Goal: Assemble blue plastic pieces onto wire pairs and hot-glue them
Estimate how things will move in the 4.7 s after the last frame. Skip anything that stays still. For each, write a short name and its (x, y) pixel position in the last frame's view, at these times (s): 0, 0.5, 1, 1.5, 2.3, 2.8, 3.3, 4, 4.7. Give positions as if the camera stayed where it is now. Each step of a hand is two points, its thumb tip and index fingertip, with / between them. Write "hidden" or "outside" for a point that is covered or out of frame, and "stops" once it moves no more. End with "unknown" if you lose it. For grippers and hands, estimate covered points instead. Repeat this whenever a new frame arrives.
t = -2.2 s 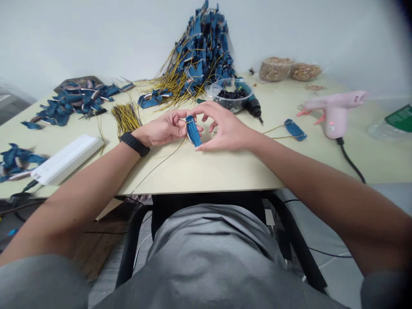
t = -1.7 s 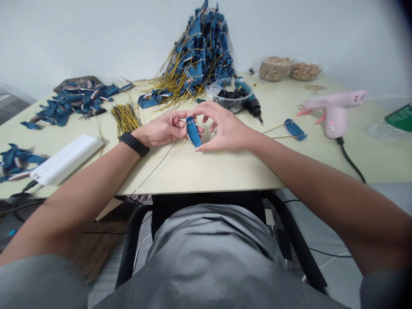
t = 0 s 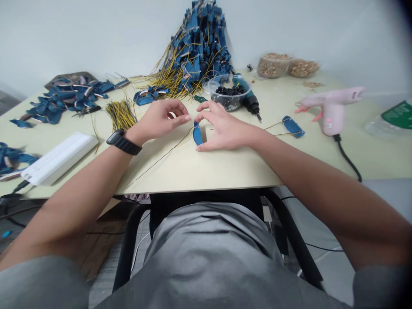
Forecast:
small blue plastic piece: (198, 134) (200, 133) (201, 135) (200, 134) (206, 136) (206, 137) (206, 137) (207, 135) (203, 141)
thin yellow-black wire: (164, 156) (168, 156) (168, 158) (168, 158) (166, 152) (164, 153) (164, 153) (166, 152) (176, 146)
left hand: (199, 117)/(187, 118) (206, 153)/(201, 122) (205, 153)/(198, 126) (209, 151)/(201, 129) (210, 152)/(208, 130) (211, 153)/(209, 130) (211, 153)/(208, 131) (209, 152)/(207, 125) (126, 115)/(101, 115)
right hand: (198, 153)/(193, 128) (197, 153)/(196, 130) (204, 146)/(200, 119) (208, 128)/(207, 117) (210, 129)/(209, 125) (210, 130)/(209, 126) (210, 131)/(209, 126) (207, 120)/(211, 118) (213, 117)/(212, 117)

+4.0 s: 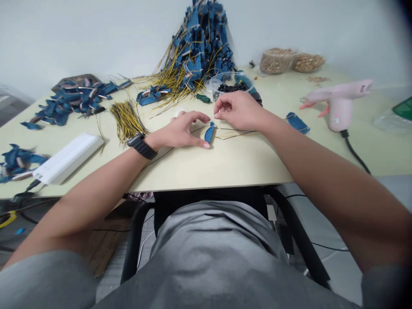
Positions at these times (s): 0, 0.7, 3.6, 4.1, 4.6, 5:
thin yellow-black wire: (169, 151) (178, 145) (169, 146) (171, 131) (173, 127) (181, 129)
thin yellow-black wire: hidden hidden hidden hidden (105, 81) (132, 155)
left hand: (212, 151)/(209, 123) (130, 115)/(106, 115) unknown
right hand: (210, 118)/(214, 117) (216, 115)/(215, 115) (184, 142)/(179, 144) (181, 134)/(174, 135) (181, 129)/(177, 131) (212, 103)/(212, 104)

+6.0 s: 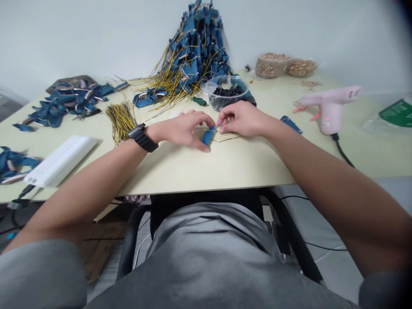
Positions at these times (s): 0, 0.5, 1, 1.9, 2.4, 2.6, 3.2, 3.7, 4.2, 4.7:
right hand: (219, 133)/(217, 129) (216, 132)/(217, 128) (214, 132)/(215, 127) stops

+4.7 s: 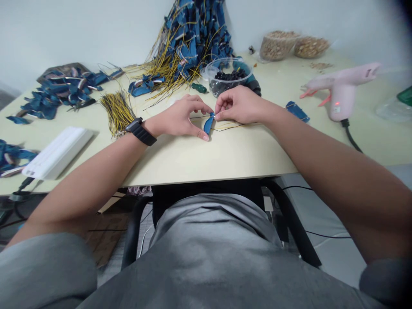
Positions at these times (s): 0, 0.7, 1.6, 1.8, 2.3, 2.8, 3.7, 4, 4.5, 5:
thin yellow-black wire: hidden hidden (122, 160) (122, 160) (122, 159) (122, 152) (168, 143) (171, 145) (177, 140) (175, 143)
left hand: (212, 142)/(211, 116) (211, 142)/(211, 114) (150, 128)/(144, 124) (152, 132)/(141, 129) (148, 131)/(141, 128) (149, 129)/(138, 125) (190, 128)/(188, 115) (201, 125)/(195, 117) (201, 129)/(184, 121) (205, 110)/(198, 113)
right hand: (213, 122)/(217, 116) (211, 120)/(220, 113) (214, 119)/(219, 114) (217, 117)/(219, 114) (214, 118)/(220, 114) (216, 116)/(220, 113) (195, 110)/(204, 112) (189, 116)/(205, 115) (188, 90)/(217, 100) (183, 97)/(212, 106)

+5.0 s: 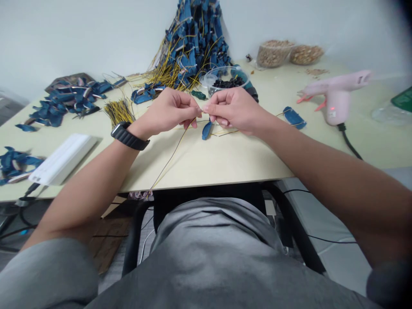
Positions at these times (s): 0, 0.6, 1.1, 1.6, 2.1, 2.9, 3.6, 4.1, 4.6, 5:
thin yellow-black wire: (176, 149) (195, 137) (183, 107) (170, 109) (173, 116) (176, 124) (191, 127) (196, 129) stops
left hand: (204, 116)/(198, 119) (188, 121)/(177, 118) (205, 111)/(184, 123) (162, 125)/(155, 128) (207, 115)/(191, 124) (200, 126)/(184, 130) (208, 149)/(219, 114) (214, 143)/(202, 130) (219, 143)/(204, 130) (220, 143)/(204, 132)
right hand: (183, 105)/(211, 113) (200, 88)/(222, 94) (203, 81)/(225, 89) (189, 97)/(211, 105) (180, 107)/(204, 113) (199, 125)/(206, 124) (205, 128)/(212, 126) (209, 131)/(218, 129) (206, 137)/(216, 134) (209, 136)/(217, 136)

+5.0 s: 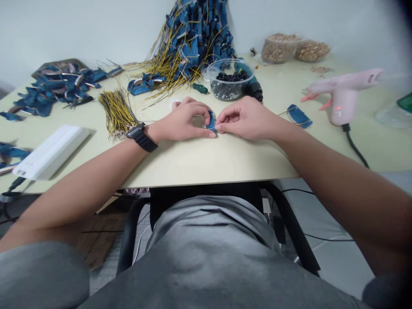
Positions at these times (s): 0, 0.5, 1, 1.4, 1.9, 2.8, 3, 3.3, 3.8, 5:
thin yellow-black wire: (198, 124) (198, 125) (206, 123) stops
left hand: (221, 140)/(205, 128) (219, 138)/(203, 128) (210, 125)/(202, 126) (207, 127)/(202, 126) stops
right hand: (210, 133)/(218, 132) (210, 131)/(215, 131) (209, 129)/(210, 131) stops

